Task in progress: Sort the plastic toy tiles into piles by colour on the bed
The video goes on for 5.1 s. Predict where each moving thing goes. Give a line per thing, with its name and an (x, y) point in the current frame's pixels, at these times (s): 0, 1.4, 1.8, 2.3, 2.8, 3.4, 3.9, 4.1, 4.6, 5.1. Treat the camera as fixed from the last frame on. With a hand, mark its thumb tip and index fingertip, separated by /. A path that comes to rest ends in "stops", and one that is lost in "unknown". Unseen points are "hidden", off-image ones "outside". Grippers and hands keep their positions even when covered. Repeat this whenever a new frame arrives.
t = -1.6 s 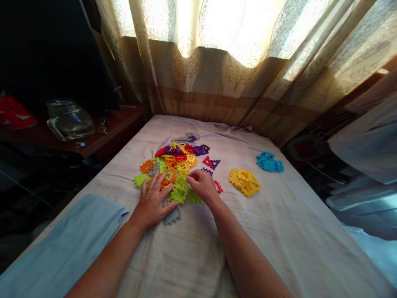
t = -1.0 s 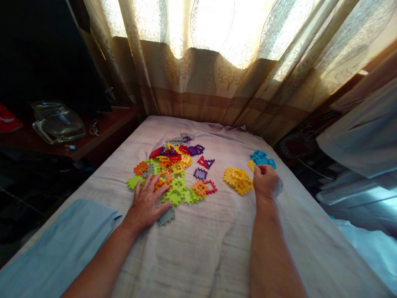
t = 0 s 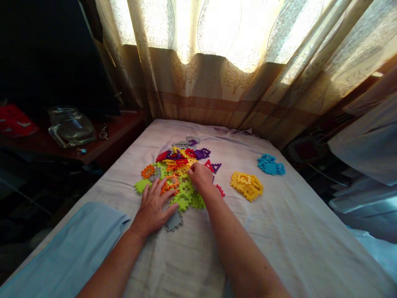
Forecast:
red square frame tile: (181, 163) (181, 163) (181, 174) (187, 195) stops
yellow toothed tile: hidden hidden (181, 167) (186, 174) (202, 168) (240, 177) hidden hidden hidden hidden
yellow square frame tile: hidden hidden hidden hidden (190, 165) (190, 165) (190, 165) (190, 165) (226, 174) (250, 181)
left hand: (175, 204)/(175, 191) (172, 200)/(173, 189) (170, 198)/(170, 187) stops
right hand: (189, 170)/(190, 171) (189, 168)/(186, 160) (184, 178)/(182, 178) (183, 177)/(184, 173) (207, 168)/(204, 168) (240, 173)/(241, 170) (195, 171)/(190, 162) (192, 172)/(189, 167) (228, 172)/(229, 165) (258, 178)/(254, 176)

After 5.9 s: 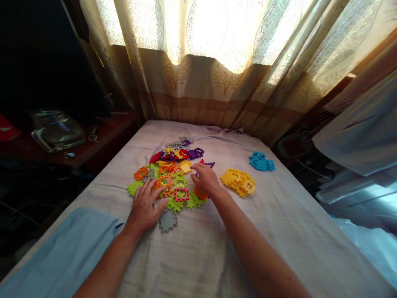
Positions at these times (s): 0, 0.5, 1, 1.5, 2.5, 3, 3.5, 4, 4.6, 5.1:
solid yellow square tile: (185, 166) (186, 166) (233, 174) (239, 190) stops
solid yellow tile: hidden hidden (186, 165) (186, 165) (185, 163) (182, 173) (171, 174) (173, 171) (237, 171) (239, 174)
left hand: (165, 199)/(164, 189) (165, 199)/(164, 189) (165, 199)/(164, 188) (165, 199)/(164, 188) (165, 199)/(165, 189) (165, 199)/(165, 185) (174, 208)/(175, 188) (175, 207)/(175, 190) stops
right hand: (193, 174)/(189, 169) (189, 172)/(189, 173) (241, 169)/(236, 170) (248, 176)/(245, 180) (185, 168)/(190, 161) (189, 170)/(185, 169) (177, 174)/(175, 173) (181, 170)/(178, 171) (244, 171)/(240, 166) (247, 179)/(239, 170)

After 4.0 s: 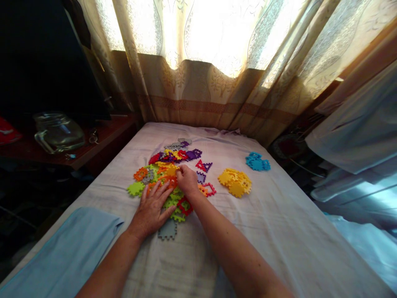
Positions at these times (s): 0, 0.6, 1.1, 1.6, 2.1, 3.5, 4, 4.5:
solid yellow tile: (172, 171) (234, 170) (235, 173) hidden hidden hidden hidden hidden
small yellow toothed tile: hidden (176, 154) (176, 154) (175, 153) (193, 162) hidden hidden hidden
yellow open frame tile: hidden hidden hidden (168, 152) (168, 152) (167, 153) (190, 157) (241, 172)
left hand: (174, 206)/(174, 189) (173, 205)/(173, 190) (172, 206)/(173, 190) (168, 202)/(169, 189) stops
right hand: (179, 170)/(177, 171) (240, 170)/(237, 166) (243, 178)/(236, 169) (181, 159)/(177, 155) (198, 164)/(195, 161) (166, 156)/(169, 155) (194, 155)/(192, 159) (245, 169)/(244, 170)

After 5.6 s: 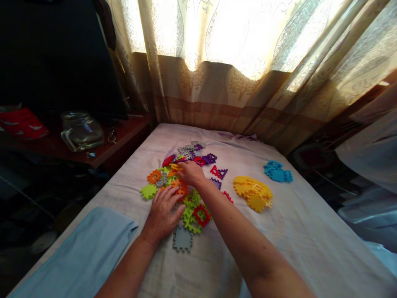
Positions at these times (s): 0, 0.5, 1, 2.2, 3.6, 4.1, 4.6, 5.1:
yellow gear-edged tile: (176, 168) (195, 177) (244, 183) hidden hidden hidden hidden hidden
pile of yellow tiles: (253, 192) (253, 192) (253, 192) (253, 192) (242, 162) (242, 156) (248, 160) (248, 160)
left hand: (182, 206)/(183, 196) (182, 206)/(183, 197) (182, 205)/(182, 198) (181, 206)/(182, 198) (181, 208)/(181, 199) (180, 209)/(181, 199) (181, 210)/(182, 198) (187, 222)/(187, 198)
right hand: (178, 172)/(177, 165) (200, 176)/(194, 171) (253, 177)/(247, 175) (197, 175)/(189, 170) (235, 163)/(244, 156) (234, 156)/(240, 149) (225, 164)/(223, 160) (196, 164)/(193, 160)

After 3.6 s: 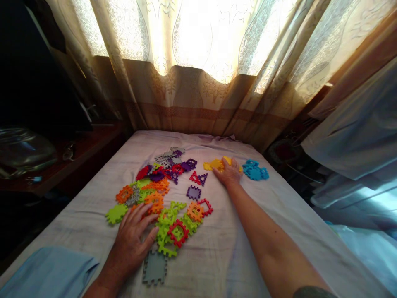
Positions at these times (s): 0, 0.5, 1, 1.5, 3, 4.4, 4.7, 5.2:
orange square tile: (195, 211) (195, 211) (195, 211) (195, 211) (199, 226) (229, 210) (223, 218) (223, 218)
left hand: (155, 229)/(156, 217) (154, 230)/(156, 218) (156, 231)/(157, 216) (163, 244)/(163, 216) (155, 265)/(150, 236) (148, 258)/(145, 233) (147, 256)/(145, 233) (149, 221)/(147, 207)
right hand: (215, 167)/(223, 159) (214, 160)/(220, 152) (205, 170)/(203, 165) (174, 174)/(170, 169) (197, 241)/(195, 222) (238, 221)/(233, 214) (234, 226)/(229, 217) (236, 226)/(230, 219)

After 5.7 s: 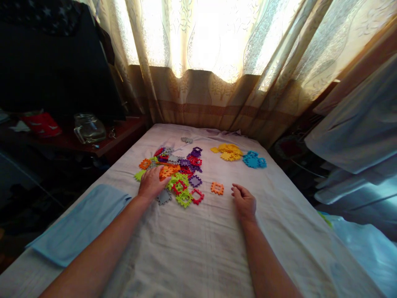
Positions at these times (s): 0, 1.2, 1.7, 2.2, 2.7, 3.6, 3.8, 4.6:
orange perforated tile: (164, 173) (214, 186) (214, 186) (214, 186) (214, 186) hidden hidden hidden
orange toothed tile: hidden hidden (162, 166) (162, 160) (203, 178) (214, 184) stops
left hand: (167, 177)/(163, 167) (172, 169)/(173, 163) (162, 167)/(164, 165) (161, 163)/(161, 162) (201, 175)/(200, 173) (176, 171)/(175, 170) (174, 171)/(174, 170) (172, 168)/(173, 169)

